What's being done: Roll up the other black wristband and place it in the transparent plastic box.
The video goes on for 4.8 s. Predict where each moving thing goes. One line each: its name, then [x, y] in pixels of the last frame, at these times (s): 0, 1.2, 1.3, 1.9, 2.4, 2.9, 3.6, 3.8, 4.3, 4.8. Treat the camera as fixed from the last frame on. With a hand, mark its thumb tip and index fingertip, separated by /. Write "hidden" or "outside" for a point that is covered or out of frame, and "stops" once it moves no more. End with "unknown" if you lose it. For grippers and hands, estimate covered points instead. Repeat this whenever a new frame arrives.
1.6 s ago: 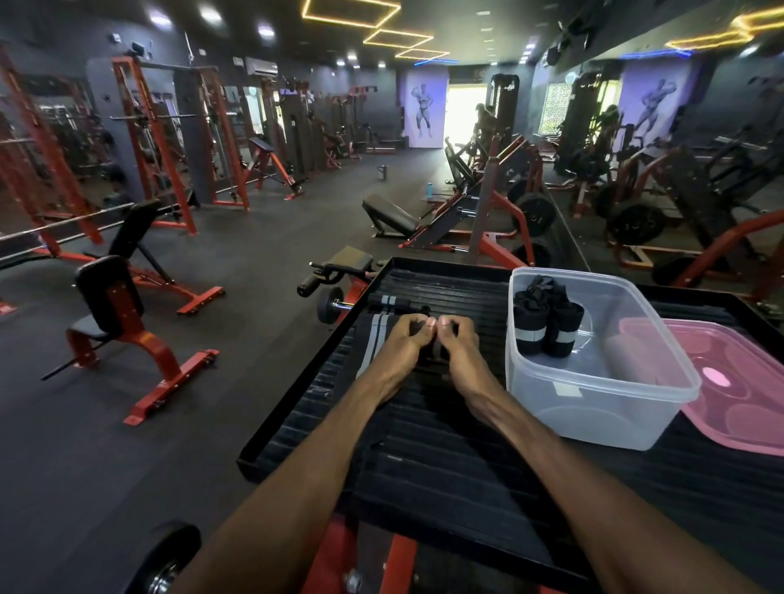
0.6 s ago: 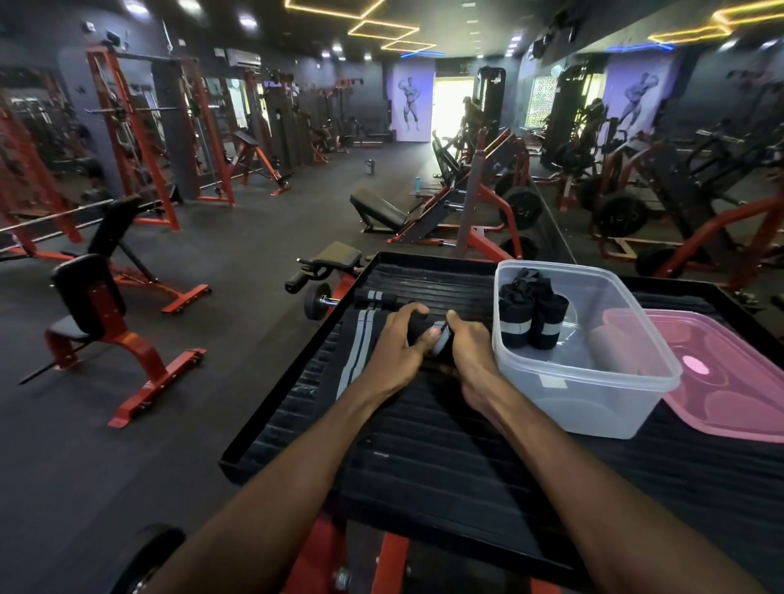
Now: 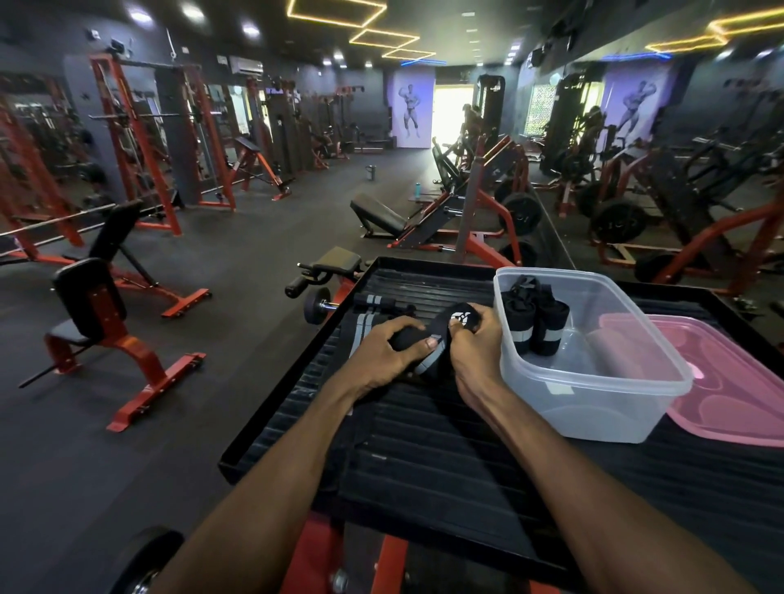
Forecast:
black wristband with grey stripes: [435, 347] [443, 343] [442, 343] [415, 341] [422, 352] [424, 338] [432, 333] [461, 356] hidden hidden
black wristband with grey stripes: [360, 336] [360, 336] [360, 336] [360, 336] [360, 336] [360, 336] [360, 361] [376, 372] [375, 398] [385, 422]
left hand: [437, 339]/[430, 336] [435, 336]/[427, 342] [431, 333]/[424, 340] [407, 316]/[405, 319] [416, 315]/[420, 348] [415, 312]/[422, 326] [371, 360]/[358, 349] [360, 349]/[366, 348] [368, 354]/[372, 354] [377, 317]/[381, 326]
right hand: [455, 323]/[461, 308] [458, 321]/[472, 300] [454, 318]/[470, 301] [419, 319]/[422, 352] [426, 317]/[429, 363] [413, 335]/[416, 333] [430, 345]/[427, 325] [394, 346]/[398, 343] [391, 363]/[393, 359] [391, 341]/[395, 339]

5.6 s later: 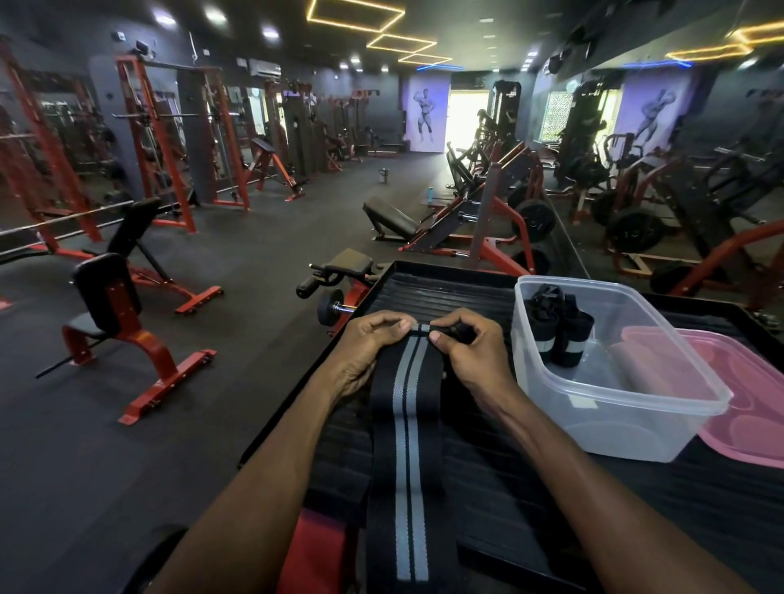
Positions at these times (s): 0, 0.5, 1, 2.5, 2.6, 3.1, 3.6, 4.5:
black wristband with grey stripes: [408, 441] [409, 442] [413, 442] [401, 425] [401, 418] [391, 401] [386, 397] [410, 387]
right hand: [431, 336]/[432, 330] [427, 333]/[428, 331] [430, 333]/[426, 329] [426, 339]/[423, 326] [425, 334]/[422, 327] [426, 336]/[426, 319] [428, 327]/[425, 312] [439, 326]/[430, 315]

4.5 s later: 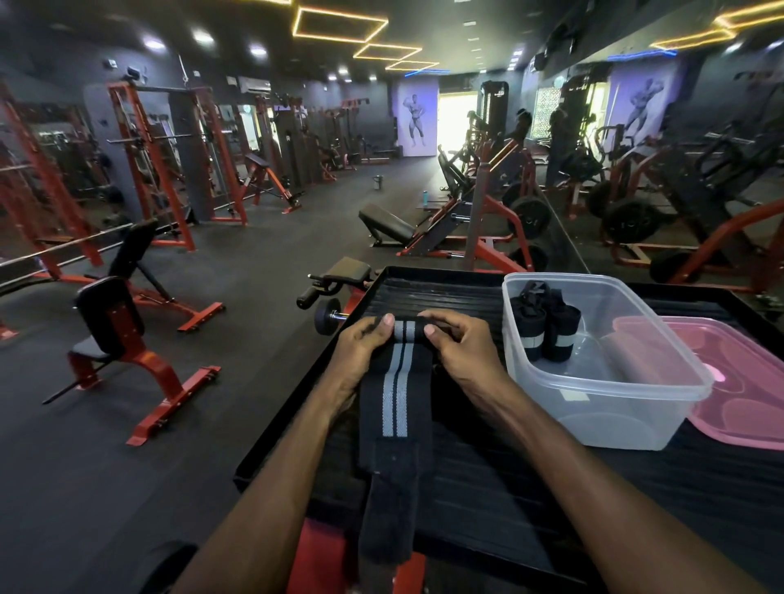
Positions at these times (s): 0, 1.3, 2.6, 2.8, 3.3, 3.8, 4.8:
black wristband with grey stripes: [396, 389] [407, 368] [405, 334] [403, 330] [408, 334] [414, 335] [502, 282]
left hand: [395, 324]/[400, 324] [404, 346]/[402, 329] [404, 331]/[401, 324] [407, 342]/[400, 321] [409, 339]/[404, 326] [411, 356]/[406, 327] [442, 327]/[442, 320]
right hand: [425, 328]/[416, 317] [409, 336]/[410, 333] [413, 350]/[412, 317] [409, 337]/[409, 316] [412, 352]/[413, 320] [410, 345]/[415, 325] [501, 293]/[518, 269]

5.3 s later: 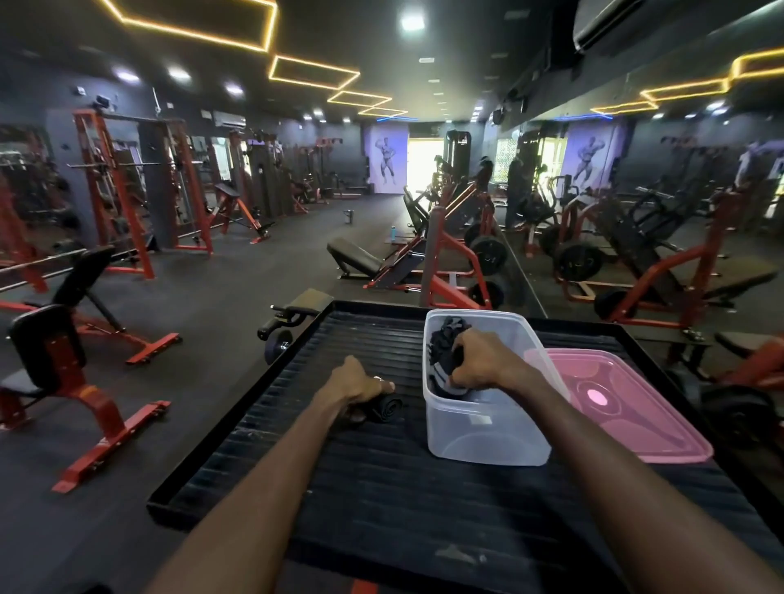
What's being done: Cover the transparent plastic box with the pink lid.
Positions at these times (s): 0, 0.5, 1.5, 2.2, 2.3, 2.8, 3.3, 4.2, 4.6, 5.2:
black wristband with grey stripes: [377, 407] [371, 358] [493, 370] [486, 382] [486, 382] [486, 382] [486, 382] [486, 382] hidden hidden
pink plastic lid: [599, 398] [599, 398] [599, 398] [599, 398] [599, 398] [604, 398] [561, 320] [480, 321] [475, 341] [476, 348]
left hand: [395, 384]/[358, 372] [386, 366]/[354, 348] [433, 359]/[411, 342] [439, 364]/[424, 353] [441, 363]/[425, 351] [471, 346]/[465, 344] [477, 340]/[476, 348] [435, 321]/[427, 329] [432, 332]/[421, 341] [431, 342]/[419, 345]
right hand: [448, 384]/[456, 362] [440, 386]/[452, 368] [472, 366]/[479, 348] [486, 353]/[503, 353] [516, 323]/[524, 332] [535, 413]/[559, 410] [580, 346]/[588, 337] [557, 315]/[551, 325] [536, 342]/[547, 340] [538, 353]/[561, 339]

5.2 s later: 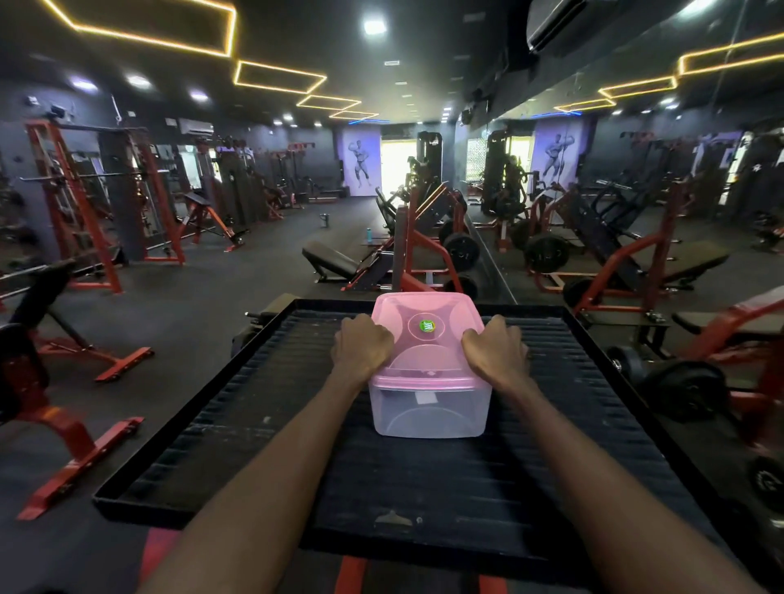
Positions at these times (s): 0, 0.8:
pink plastic lid: [426, 334] [443, 332]
left hand: [375, 328]/[366, 333] [396, 315]/[382, 315]
right hand: [472, 331]/[495, 319] [473, 317]/[499, 301]

